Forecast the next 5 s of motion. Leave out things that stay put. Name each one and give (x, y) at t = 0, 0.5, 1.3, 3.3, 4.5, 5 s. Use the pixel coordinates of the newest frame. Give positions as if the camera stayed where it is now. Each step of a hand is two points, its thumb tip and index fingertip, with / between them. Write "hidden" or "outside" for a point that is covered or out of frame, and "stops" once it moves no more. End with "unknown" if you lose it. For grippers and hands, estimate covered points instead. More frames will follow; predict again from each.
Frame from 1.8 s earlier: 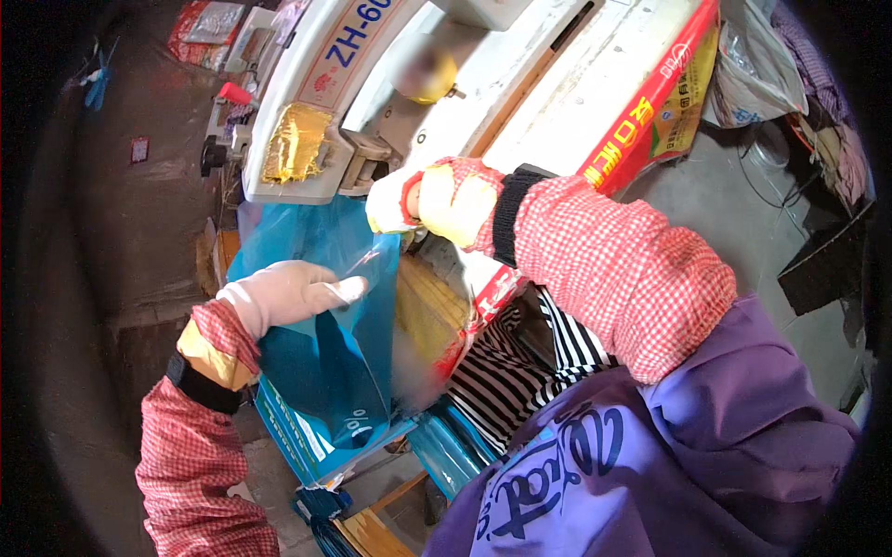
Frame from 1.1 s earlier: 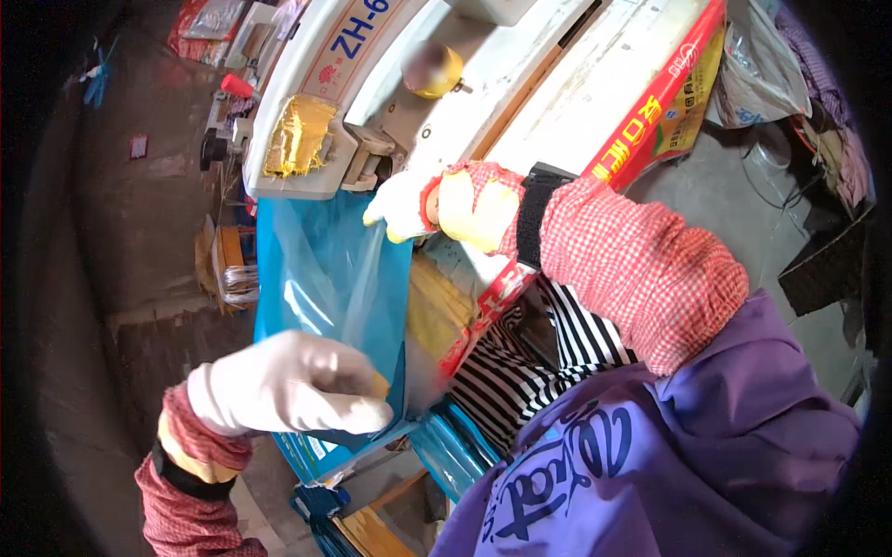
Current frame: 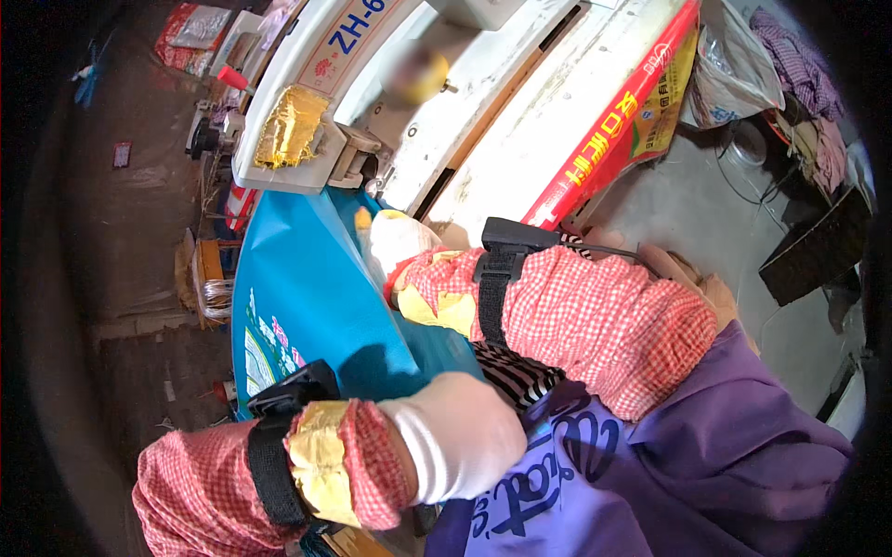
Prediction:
teal fertilizer bag with clear liner: (314, 304) (299, 293) (290, 273) (216, 312) (245, 401) (285, 430)
left hand: (479, 455)/(464, 450) (312, 438)/(302, 434) (449, 412)/(435, 407) (268, 402)/(258, 397) (299, 446)/(287, 437) (328, 475)/(332, 472)
right hand: (382, 231)/(383, 223) (389, 273)/(392, 262) (411, 207)/(411, 222) (363, 247)/(360, 238) (373, 309)/(368, 302) (260, 324)/(267, 314)

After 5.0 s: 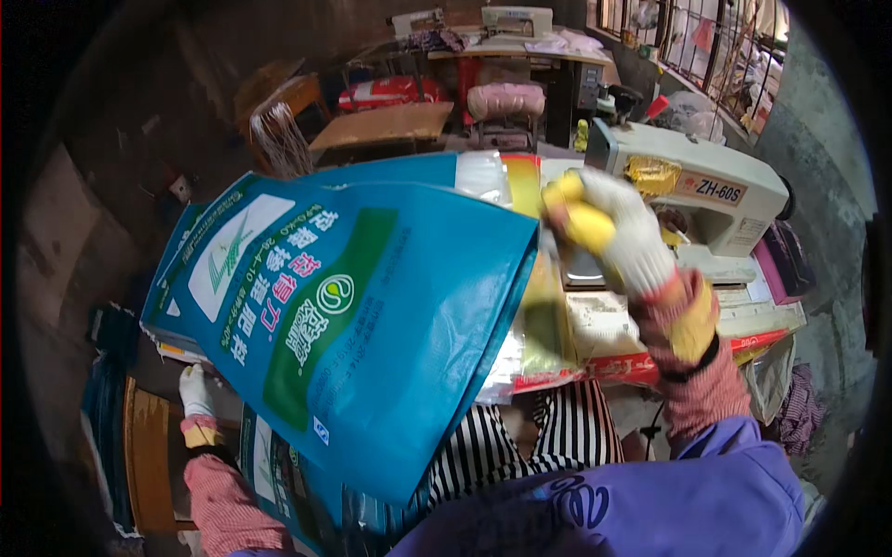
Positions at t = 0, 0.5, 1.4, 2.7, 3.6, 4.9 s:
teal fertilizer bag with clear liner: (348, 306) (341, 328) outside (308, 490) (407, 508) (407, 508)
teal fertilizer bag with clear liner: (397, 171) (397, 171) (397, 171) (397, 171) (384, 277) (318, 275)
left hand: (198, 365)/(204, 367) (354, 472)/(346, 459) outside outside (437, 326)/(436, 324) (226, 347)/(208, 328)
right hand: (542, 219)/(536, 219) (457, 231)/(467, 230) (436, 256)/(415, 252) (364, 411)/(362, 391) (483, 260)/(475, 277) (402, 202)/(403, 201)

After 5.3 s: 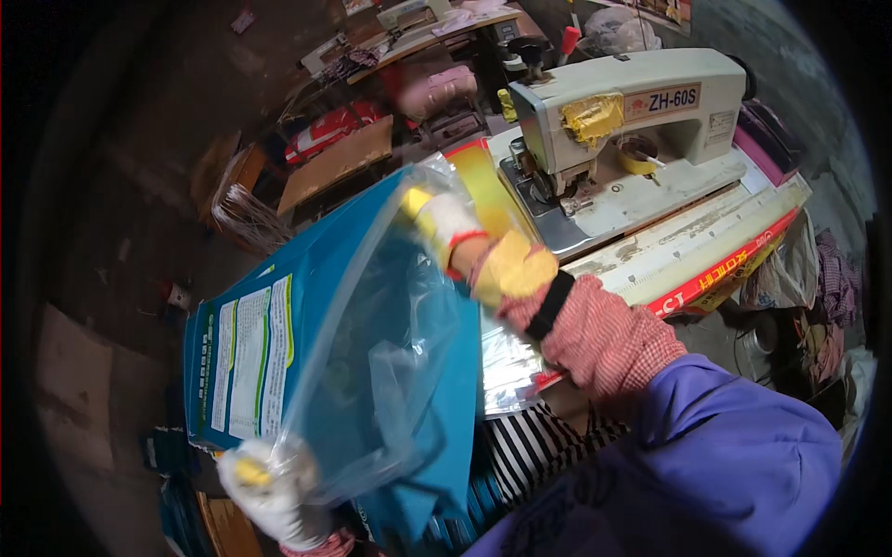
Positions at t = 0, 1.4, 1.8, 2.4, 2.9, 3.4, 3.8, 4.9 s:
teal fertilizer bag with clear liner: (341, 355) (456, 197) (433, 232) (409, 269) (423, 374) (402, 376) (505, 372) (519, 360)
left hand: (269, 454)/(259, 459) (396, 228)/(386, 220) unknown
right hand: (390, 209)/(395, 218) (706, 285)/(705, 295) (703, 297)/(699, 309) (535, 325)/(539, 327) (551, 322)/(547, 272) (518, 341)/(516, 329) (609, 349)/(604, 348) (640, 366)/(642, 369)

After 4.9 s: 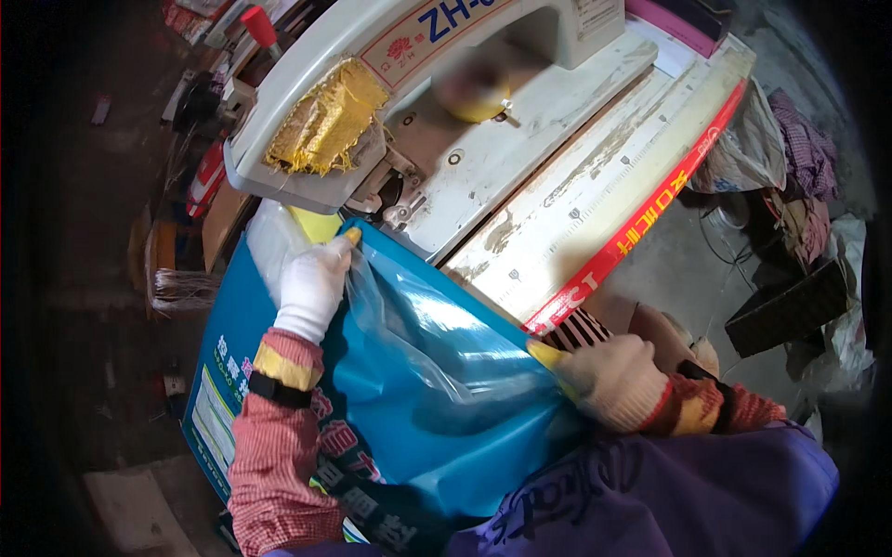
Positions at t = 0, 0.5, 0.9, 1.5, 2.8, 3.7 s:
teal fertilizer bag with clear liner: (425, 397) (357, 343) (402, 389) (324, 375) (283, 336) (278, 334)
left hand: (346, 250)/(349, 249) (235, 159)/(233, 137) (447, 299)/(427, 273) outside (474, 499)/(442, 495) (376, 501)/(354, 500)
right hand: (562, 379)/(571, 372) (392, 258)/(394, 253) (428, 251)/(417, 239) (430, 274)/(432, 265) (410, 238)/(412, 252) (369, 304)/(370, 296)

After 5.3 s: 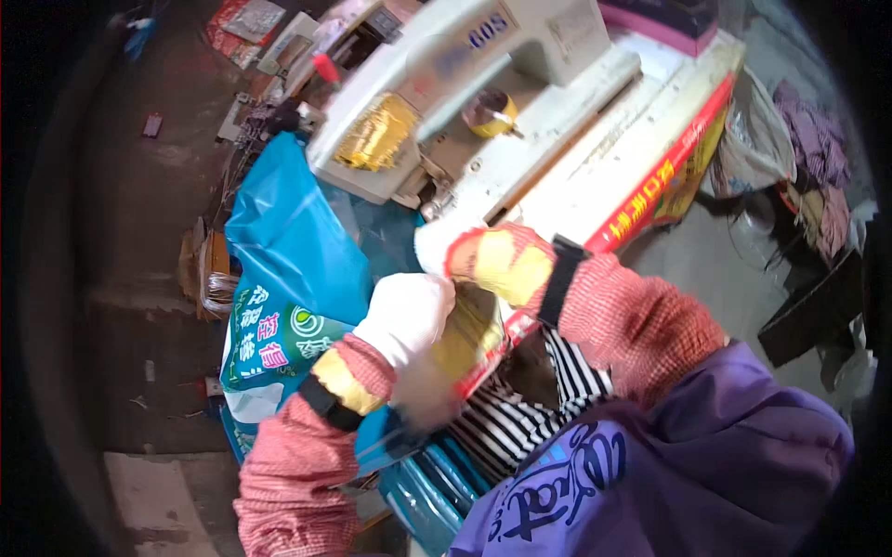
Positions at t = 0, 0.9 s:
teal fertilizer bag with clear liner: (307, 278) (237, 358)
left hand: (449, 304)/(435, 311) (295, 409)/(250, 389)
right hand: (443, 265)/(451, 257) (313, 285)/(324, 275)

